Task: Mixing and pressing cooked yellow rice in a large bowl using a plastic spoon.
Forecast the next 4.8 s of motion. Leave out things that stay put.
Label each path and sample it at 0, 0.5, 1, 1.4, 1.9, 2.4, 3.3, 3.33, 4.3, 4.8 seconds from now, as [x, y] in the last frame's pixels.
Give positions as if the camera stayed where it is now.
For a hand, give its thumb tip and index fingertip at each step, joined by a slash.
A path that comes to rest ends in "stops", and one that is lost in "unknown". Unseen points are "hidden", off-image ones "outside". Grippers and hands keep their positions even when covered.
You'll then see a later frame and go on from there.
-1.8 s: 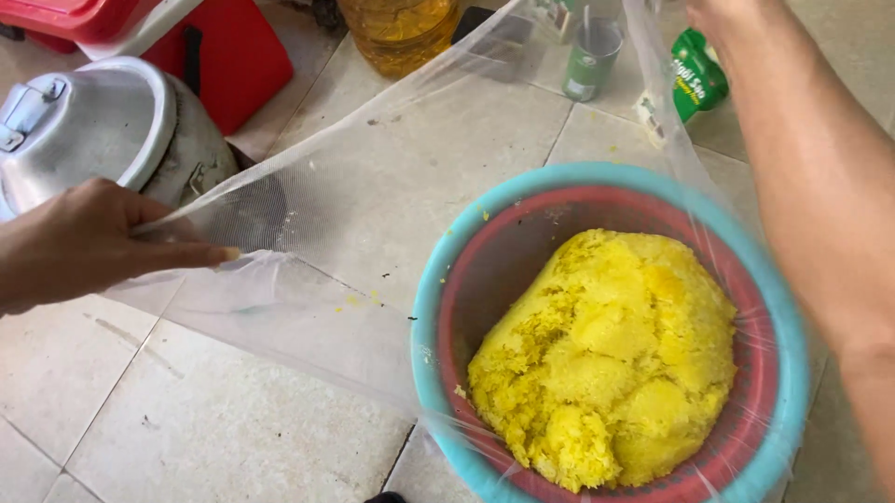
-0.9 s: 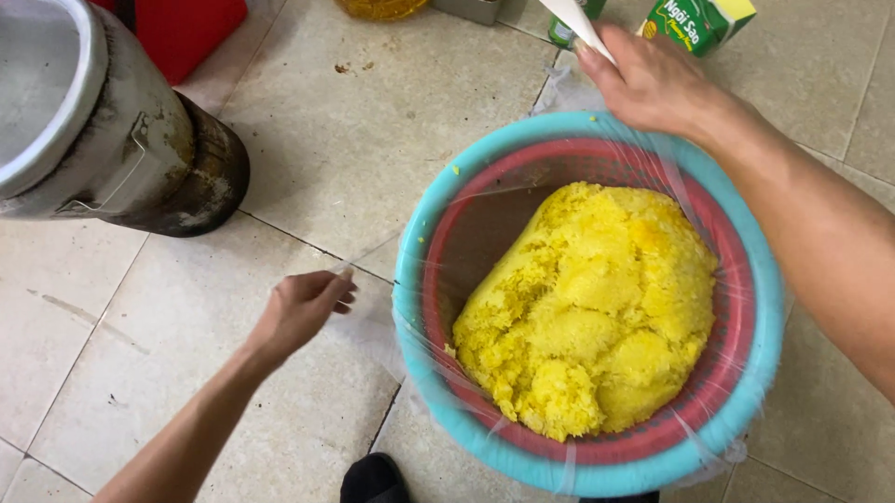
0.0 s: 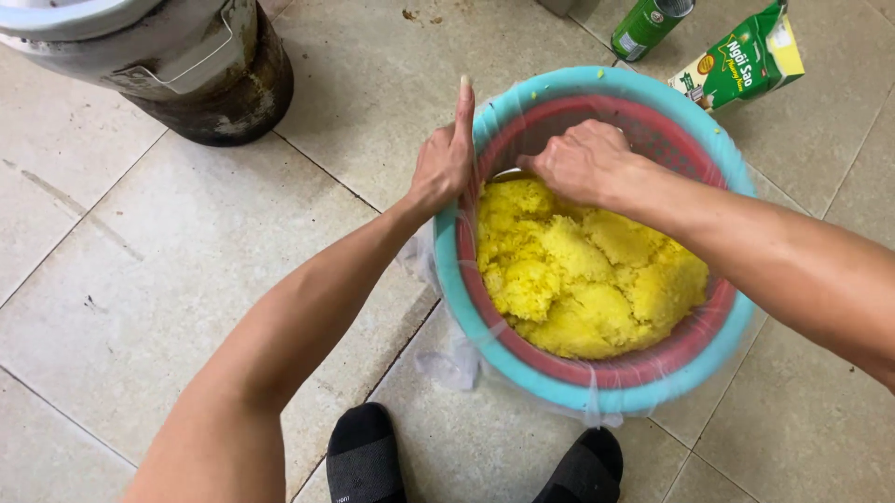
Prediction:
white plastic rice spoon: [515, 172] [551, 240] [659, 236] [706, 289] [709, 342] [615, 253] [608, 197] [604, 200] [628, 228] [621, 220]
sheer white mesh cloth: [587, 251] [589, 241] [579, 256] [616, 253] [682, 236] [671, 257] [657, 265] [659, 267] [684, 273] [659, 279]
turquoise plastic basin: [596, 240] [595, 230] [583, 249] [622, 247] [684, 227] [680, 249] [663, 256] [665, 259] [689, 267] [663, 273]
red plastic colander: [596, 242] [595, 231] [583, 252] [622, 250] [686, 228] [680, 250] [663, 256] [665, 259] [689, 266] [662, 272]
cooked yellow rice: [587, 272] [583, 258] [581, 267] [622, 262] [695, 235] [689, 246] [662, 263] [664, 265] [681, 269] [663, 280]
left hand: [471, 121]/[460, 79] [449, 85]/[451, 113] [412, 174]/[420, 193] [435, 267]/[457, 263] [469, 239]/[486, 252] [559, 87]/[535, 107] [565, 79]/[533, 117] [561, 77]/[532, 116] [505, 163]/[510, 212] [569, 129]/[546, 139]
right hand: [543, 170]/[521, 166] [609, 244]/[554, 224] [704, 286]/[663, 240] [725, 344]/[719, 288] [735, 387]/[720, 329] [660, 274]/[609, 247] [644, 209]/[620, 192] [642, 213]/[620, 198] [664, 245]/[643, 223] [666, 243]/[643, 213]

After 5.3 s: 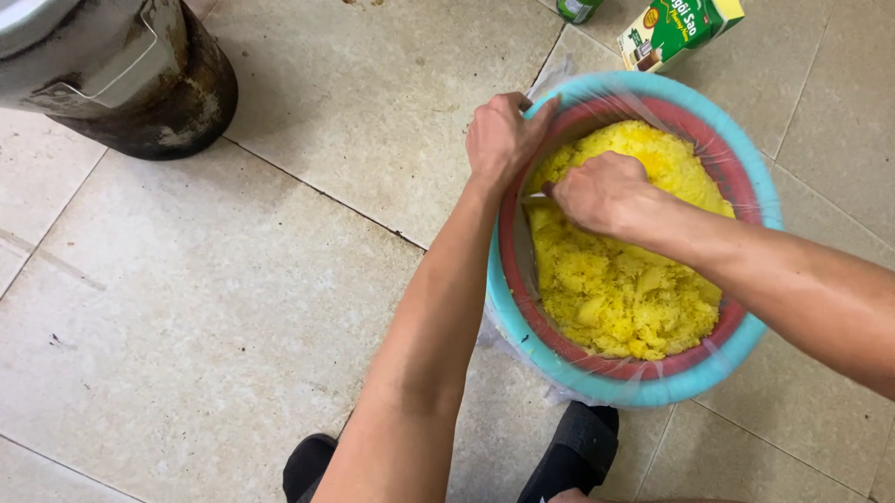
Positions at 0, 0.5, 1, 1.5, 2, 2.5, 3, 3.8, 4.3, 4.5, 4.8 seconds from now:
white plastic rice spoon: [538, 197] [575, 297] [555, 295] [621, 223] [611, 191] [576, 186] [575, 265] [623, 254] [566, 243] [634, 240] [709, 264]
sheer white mesh cloth: [632, 245] [632, 240] [634, 240] [632, 245] [631, 243] [632, 243] [633, 239] [628, 243] [634, 245] [624, 243] [626, 219]
turquoise plastic basin: [635, 239] [635, 234] [637, 237] [635, 241] [634, 239] [635, 240] [636, 237] [631, 241] [635, 242] [626, 240] [627, 218]
red plastic colander: [632, 238] [629, 234] [632, 237] [629, 240] [628, 237] [629, 237] [630, 235] [625, 239] [630, 240] [622, 237] [626, 215]
cooked yellow rice: [628, 245] [623, 234] [626, 236] [618, 245] [622, 245] [623, 244] [622, 237] [615, 243] [621, 246] [618, 243] [619, 222]
left hand: [555, 96]/[525, 109] [556, 106]/[526, 119] [558, 107]/[529, 119] [563, 105]/[531, 114] [564, 107]/[533, 111] [559, 106]/[529, 109] [562, 105]/[532, 116] [559, 106]/[531, 116] [559, 106]/[529, 117] [549, 112]/[511, 148] [499, 131]/[479, 175]
right hand: [569, 192]/[571, 196] [623, 282]/[582, 275] [576, 297]/[563, 286] [677, 237]/[638, 210] [641, 227]/[624, 198] [600, 206]/[580, 197] [596, 268]/[582, 263] [642, 254]/[615, 243] [588, 246]/[566, 240] [669, 256]/[641, 233] [739, 302]/[723, 266]

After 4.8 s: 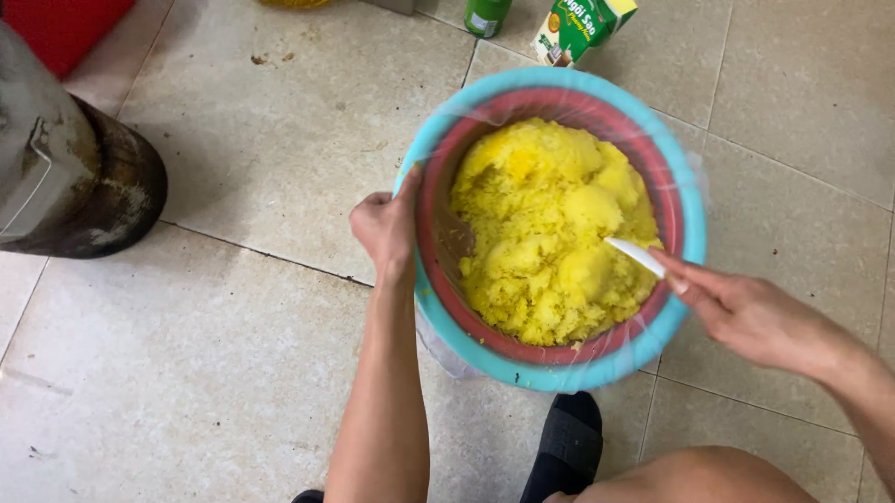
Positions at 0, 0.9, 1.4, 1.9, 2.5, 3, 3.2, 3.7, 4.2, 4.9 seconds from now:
white plastic rice spoon: [639, 257] [563, 288] [568, 245] [580, 240] [605, 233] [588, 238] [577, 147] [564, 199] [559, 230] [542, 244]
sheer white mesh cloth: [551, 231] [570, 205] [569, 206] [572, 205] [572, 212] stops
turquoise plastic basin: [551, 229] [571, 204] [569, 205] [574, 204] [574, 210] stops
red plastic colander: [550, 226] [570, 202] [569, 202] [573, 201] [575, 207] stops
cooked yellow rice: [554, 231] [573, 209] [569, 208] [570, 206] [575, 212] stops
left hand: [415, 172]/[407, 215] [440, 225]/[451, 265] [434, 230]/[448, 257] [418, 240]/[448, 267] stops
right hand: [671, 291]/[655, 256] [593, 306]/[576, 275] [595, 259]/[589, 232] [611, 261]/[601, 227] [635, 256]/[617, 228] [610, 257]/[594, 227] [589, 179]/[570, 145] [590, 220]/[569, 196] [577, 240]/[558, 212] [567, 253]/[538, 230]

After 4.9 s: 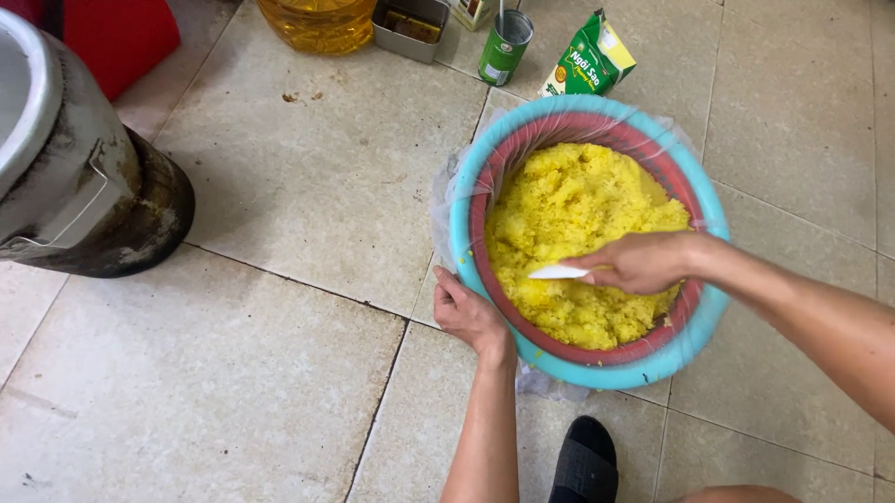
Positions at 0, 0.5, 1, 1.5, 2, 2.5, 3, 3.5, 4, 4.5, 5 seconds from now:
white plastic rice spoon: [559, 272] [559, 266] [610, 297] [559, 261] [625, 254] [574, 224] [513, 270] [505, 232] [479, 271] [447, 261] [456, 199]
sheer white mesh cloth: [586, 243] [589, 245] [590, 242] [592, 247] [562, 246] [539, 266] [543, 271] stops
turquoise plastic basin: [589, 242] [592, 244] [592, 241] [594, 246] [562, 246] [539, 266] [543, 271] stops
red plastic colander: [586, 239] [589, 241] [591, 238] [590, 241] [559, 241] [535, 262] stops
cooked yellow rice: [585, 245] [588, 248] [590, 245] [590, 247] [591, 234] [550, 260] [533, 270] [533, 276] [525, 275] [532, 275] [525, 279]
left hand: [438, 267]/[469, 294] [437, 268]/[468, 295] [434, 272]/[466, 287] [419, 217]/[388, 222] [462, 86]/[444, 134] [335, 237]/[355, 257] [395, 155]/[377, 179] [404, 166]/[392, 202] [406, 166]/[395, 200] stops
right hand: [584, 281]/[555, 259] [585, 281]/[550, 265] [642, 308]/[598, 281] [585, 277]/[561, 252] [647, 287]/[628, 246] [618, 240]/[585, 214] [530, 274]/[516, 258] [522, 247]/[505, 238] [501, 267]/[475, 255] [464, 263]/[452, 258] [479, 213]/[463, 203]

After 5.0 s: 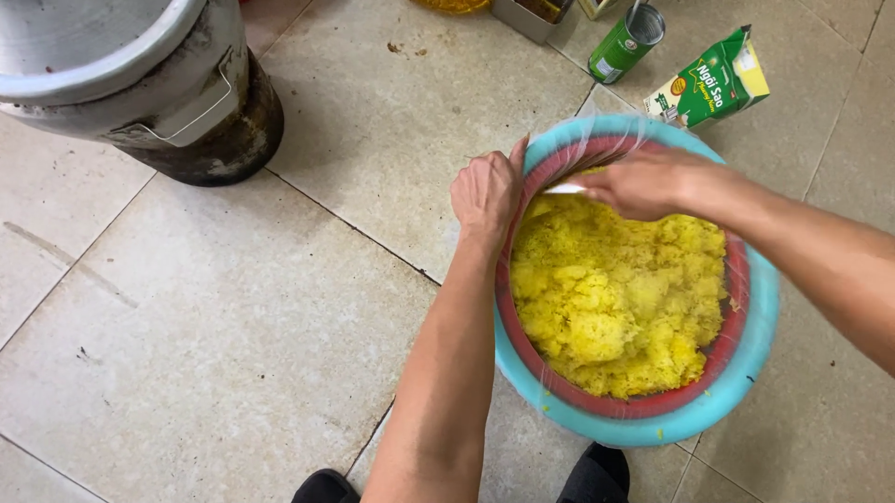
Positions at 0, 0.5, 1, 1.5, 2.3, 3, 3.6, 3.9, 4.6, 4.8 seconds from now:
white plastic rice spoon: [565, 189] [622, 234] [609, 265] [591, 291] [571, 210] [595, 303] [707, 309] [745, 307] [702, 254] [763, 255]
sheer white mesh cloth: [633, 279] [632, 280] [626, 281] [631, 278] [633, 283] [635, 274] [683, 269] [700, 293] [717, 302] [717, 302]
turquoise plastic basin: [633, 279] [632, 280] [626, 281] [631, 278] [633, 283] [635, 274] [687, 269] [704, 293] [722, 303] [722, 303]
red plastic colander: [622, 275] [622, 276] [614, 277] [618, 275] [620, 280] [621, 272] [605, 268] [625, 286] [719, 298] [719, 298]
cooked yellow rice: [618, 284] [619, 280] [611, 281] [617, 280] [618, 287] [622, 278] [643, 267] [677, 286] [707, 291] [707, 291]
left hand: [525, 143]/[501, 182] [528, 142]/[502, 178] [525, 145]/[498, 179] [527, 144]/[498, 179] [527, 146]/[501, 183] [528, 146]/[500, 178] [463, 204]/[461, 257] [479, 295]/[501, 324] [577, 87]/[652, 55] [640, 89]/[723, 58]
right hand: [588, 208]/[568, 194] [658, 243]/[629, 228] [624, 274]/[606, 262] [620, 306]/[597, 281] [596, 232]/[576, 218] [634, 322]/[589, 299] [734, 350]/[708, 298] [774, 353]/[747, 300] [720, 318]/[725, 263] [756, 323]/[787, 261]

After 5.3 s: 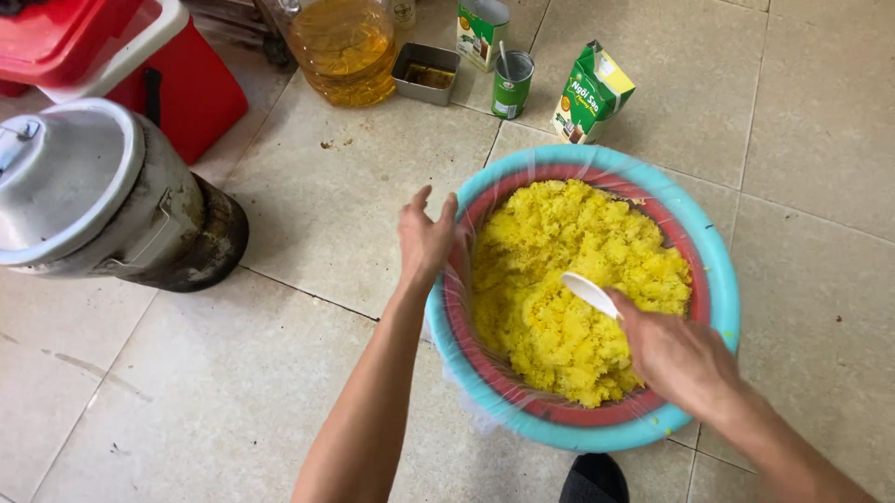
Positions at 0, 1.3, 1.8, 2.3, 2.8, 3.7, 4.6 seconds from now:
white plastic rice spoon: [592, 293] [558, 322] [515, 284] [552, 202] [556, 281] [531, 318] hidden
sheer white mesh cloth: [580, 299] [549, 287] [555, 285] [563, 285] [564, 285] [557, 282] [523, 277]
turquoise plastic basin: [582, 298] [550, 284] [556, 282] [564, 283] [566, 283] [559, 280] [521, 277]
red plastic colander: [576, 295] [543, 283] [547, 283] [554, 282] [557, 282] [550, 280] [525, 282]
cooked yellow rice: [579, 291] [559, 282] [570, 285] [566, 284] [570, 285] [561, 283] hidden
left hand: [453, 193]/[432, 184] [447, 191]/[442, 213] [450, 205]/[446, 203] [439, 203]/[444, 215] [439, 203]/[443, 214] [425, 202]/[427, 212] [476, 197]/[454, 207]
right hand: [625, 321]/[612, 281] [579, 322]/[547, 314] [548, 289]/[552, 288] [572, 226]/[563, 211] [572, 283]/[565, 272] [561, 326]/[553, 312] unknown

